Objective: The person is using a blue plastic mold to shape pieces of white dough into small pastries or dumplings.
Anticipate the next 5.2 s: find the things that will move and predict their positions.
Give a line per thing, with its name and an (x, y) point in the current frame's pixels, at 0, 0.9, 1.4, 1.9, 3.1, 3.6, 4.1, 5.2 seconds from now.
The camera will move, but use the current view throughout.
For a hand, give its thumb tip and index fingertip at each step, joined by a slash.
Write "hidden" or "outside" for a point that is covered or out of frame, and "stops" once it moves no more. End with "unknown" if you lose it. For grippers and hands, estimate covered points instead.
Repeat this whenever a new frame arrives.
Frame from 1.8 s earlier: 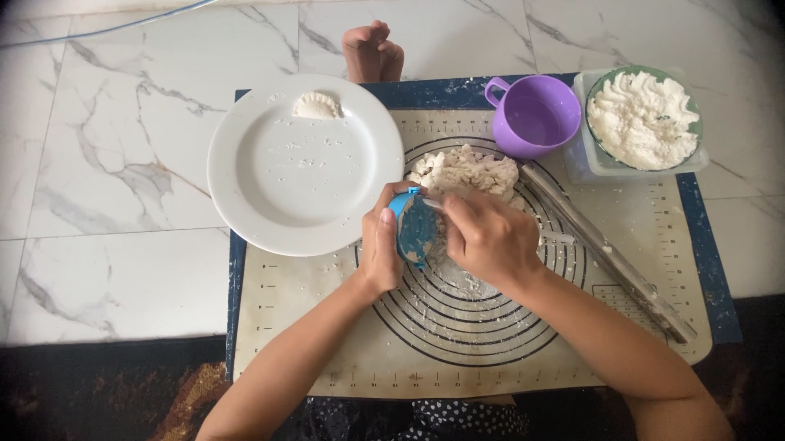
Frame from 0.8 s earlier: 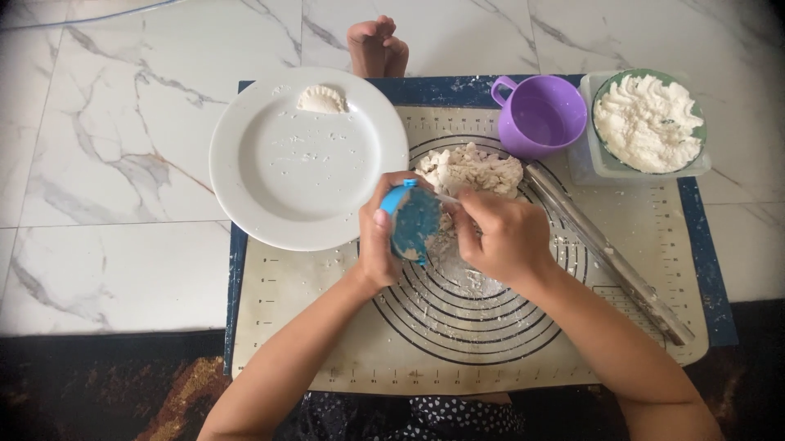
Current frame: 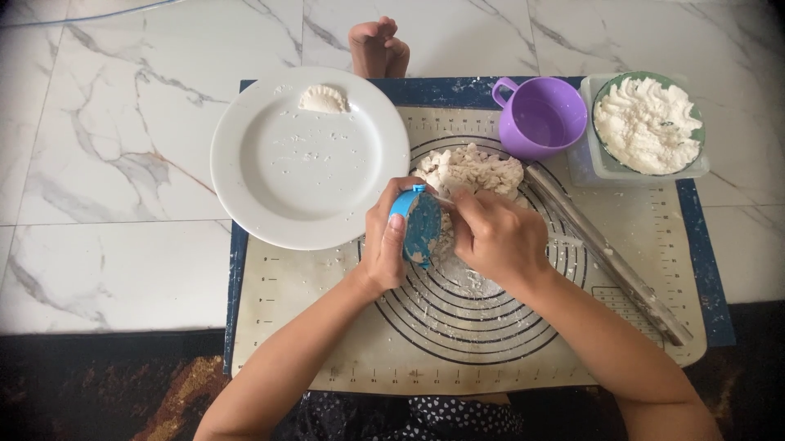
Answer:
blue plastic dumpling mold: (417, 224) (413, 225) (416, 227) (419, 230) (418, 240) (419, 241) (422, 246) (421, 221)
left hand: (396, 216)/(431, 187) (409, 213)/(429, 187) (400, 210)/(445, 185) (398, 204)/(441, 195) (410, 207)/(440, 212) (415, 209)/(441, 211) (408, 200)/(440, 211) (401, 201)/(439, 173)
right hand: (468, 205)/(457, 202) (456, 213)/(452, 217) (451, 214)/(451, 222) (454, 203)/(450, 201) (464, 205)/(451, 211) (464, 203)/(451, 210) (476, 206)/(447, 207) (472, 199)/(461, 194)

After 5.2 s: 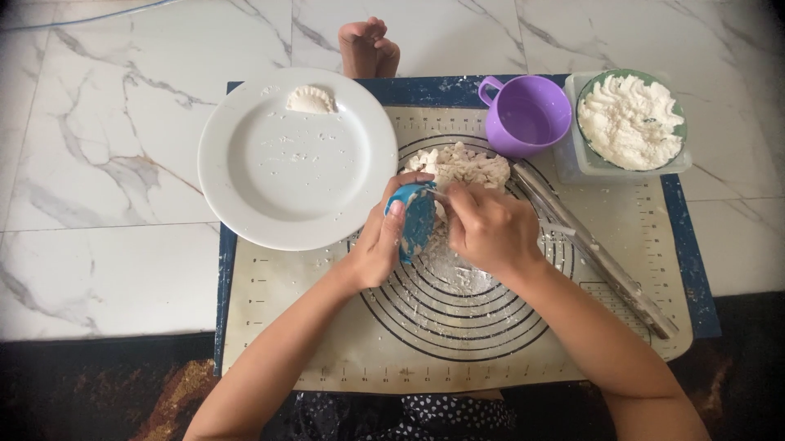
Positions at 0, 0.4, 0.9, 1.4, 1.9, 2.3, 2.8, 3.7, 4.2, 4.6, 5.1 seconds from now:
blue plastic dumpling mold: (413, 219) (415, 226) (415, 232) (424, 248) (419, 258) (417, 269) (425, 277) (417, 271) (396, 199) (387, 208) (381, 206)
white plastic utensil: (502, 212) (494, 220) (497, 215) (500, 210) (502, 213) (503, 213) (504, 203) (494, 196) (465, 215) (465, 241) (473, 246)
left hand: (392, 200)/(431, 171) (400, 214)/(421, 179) (405, 212)/(432, 191) (418, 212)/(446, 224) (414, 200)/(443, 231) (410, 212)/(434, 224) (414, 217)/(439, 237) (421, 208)/(434, 200) (378, 188)/(413, 151) (392, 208)/(425, 180) (391, 205)/(409, 175)
right hand: (464, 197)/(454, 192) (444, 202)/(446, 208) (446, 202)/(450, 209) (462, 206)/(440, 213) (450, 210)/(444, 223) (451, 218)/(445, 228) (440, 226)/(449, 230) (424, 242)/(436, 227) (421, 212)/(424, 211) (407, 241)/(394, 238) (419, 232)/(409, 233)

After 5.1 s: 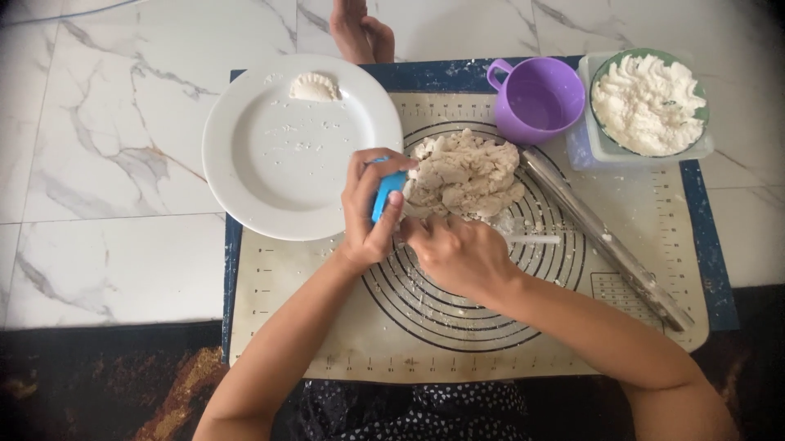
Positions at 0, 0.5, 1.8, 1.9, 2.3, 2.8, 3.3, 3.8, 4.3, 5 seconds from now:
blue plastic dumpling mold: (389, 196) (385, 193) (407, 199) (406, 200) (407, 201) (409, 199) (411, 203) (403, 196) (408, 197) (393, 196)
white plastic utensil: (483, 239) (482, 226) (477, 220) (477, 218) (475, 221) (483, 215) (478, 220) (476, 218) (472, 226) (458, 228)
left hand: (398, 195)/(418, 165) (370, 193)/(392, 129) (406, 203)/(433, 150) (406, 204)/(433, 150) (413, 209)/(436, 154) (410, 206)/(435, 153) (414, 210)/(435, 157) (400, 202)/(425, 144) (416, 209)/(432, 151) (378, 190)/(421, 151)
right hand: (427, 224)/(417, 224) (410, 224)/(427, 223) (421, 215)/(425, 225) (424, 214)/(425, 218) (417, 222)/(417, 225) (424, 220)/(430, 220) (421, 229)/(422, 237) (418, 216)/(418, 218) (414, 224)/(422, 231) (405, 238)/(414, 234)

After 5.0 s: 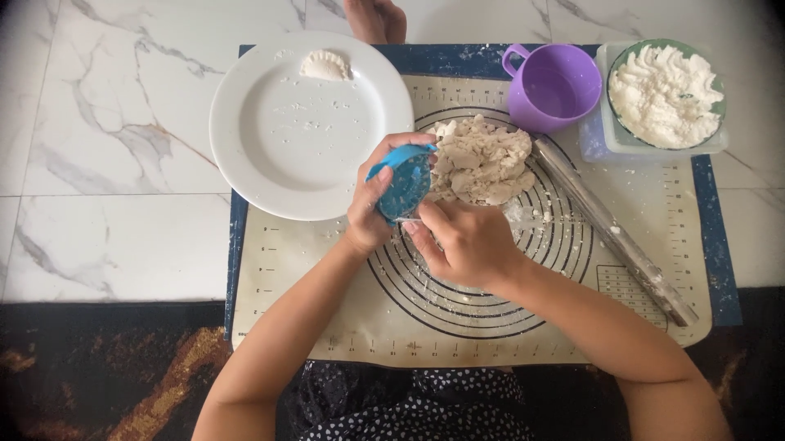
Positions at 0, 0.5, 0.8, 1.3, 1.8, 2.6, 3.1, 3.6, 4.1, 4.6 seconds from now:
blue plastic dumpling mold: (402, 181) (413, 188) (416, 196) (390, 177) (415, 200) (435, 177) (434, 177) (436, 171) (385, 136) (391, 133)
white plastic utensil: (466, 217) (470, 232) (480, 238) (476, 221) (481, 208) (503, 205) (494, 212) (485, 204) (556, 145) (583, 156)
left hand: (388, 175)/(432, 137) (411, 197)/(440, 144) (427, 207)/(448, 161) (377, 171)/(408, 118) (380, 166)/(428, 124) (428, 185)/(430, 162) (433, 182)/(436, 167) (430, 173)/(437, 164) (353, 122)/(356, 113) (382, 138)/(358, 113)
right hand: (413, 225)/(422, 221) (421, 222)/(418, 220) (424, 228)/(426, 236) (424, 214)/(434, 210) (434, 194)/(439, 179) (456, 184)/(468, 156) (462, 184)/(456, 155) (462, 181)/(456, 154) (542, 143)/(544, 145) (588, 175)/(574, 169)

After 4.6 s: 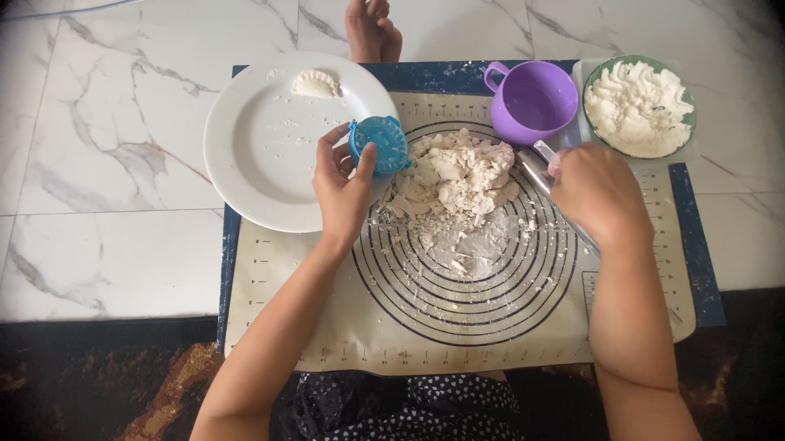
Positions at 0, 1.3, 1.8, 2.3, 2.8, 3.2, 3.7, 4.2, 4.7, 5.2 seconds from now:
small lump of white dough: hidden (450, 166) (454, 158) (446, 171) (470, 153) (483, 144) (491, 145) (478, 158) (472, 165) (402, 232)
left hand: (371, 151)/(348, 128) (380, 157)/(352, 126) (421, 183)/(423, 147) (441, 198)/(429, 156) (439, 197)/(434, 158) (425, 177)/(416, 146) (413, 170)/(409, 145) (410, 169)/(409, 146) (410, 170)/(408, 145) (387, 153)/(379, 125)
right hand: (567, 183)/(555, 178) (443, 184)/(450, 149) (454, 176)/(456, 153) (445, 180)/(442, 148) (470, 153)/(472, 137) (485, 141)/(470, 117) (479, 149)/(479, 125) (462, 158)/(464, 149) (455, 161)/(461, 154) (404, 236)/(395, 220)

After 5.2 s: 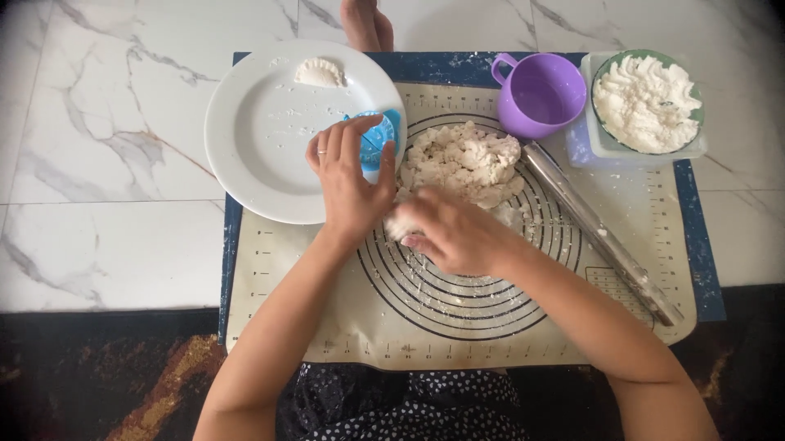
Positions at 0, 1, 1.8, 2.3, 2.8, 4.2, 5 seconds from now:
small lump of white dough: (402, 225) (394, 238) (396, 261) (420, 234) (408, 220) (394, 251) (426, 268)
left hand: (388, 144)/(381, 115) (378, 135)/(372, 109) (373, 137)/(372, 105) (380, 151)/(379, 115) (381, 151)/(378, 116) (375, 143)/(374, 119) (376, 143)/(380, 128)
right hand: (404, 230)/(395, 213) (404, 241)/(391, 235) (412, 269)/(395, 255) (434, 239)/(419, 230) (424, 225)/(411, 216) (408, 254)/(397, 249) (449, 270)/(431, 266)

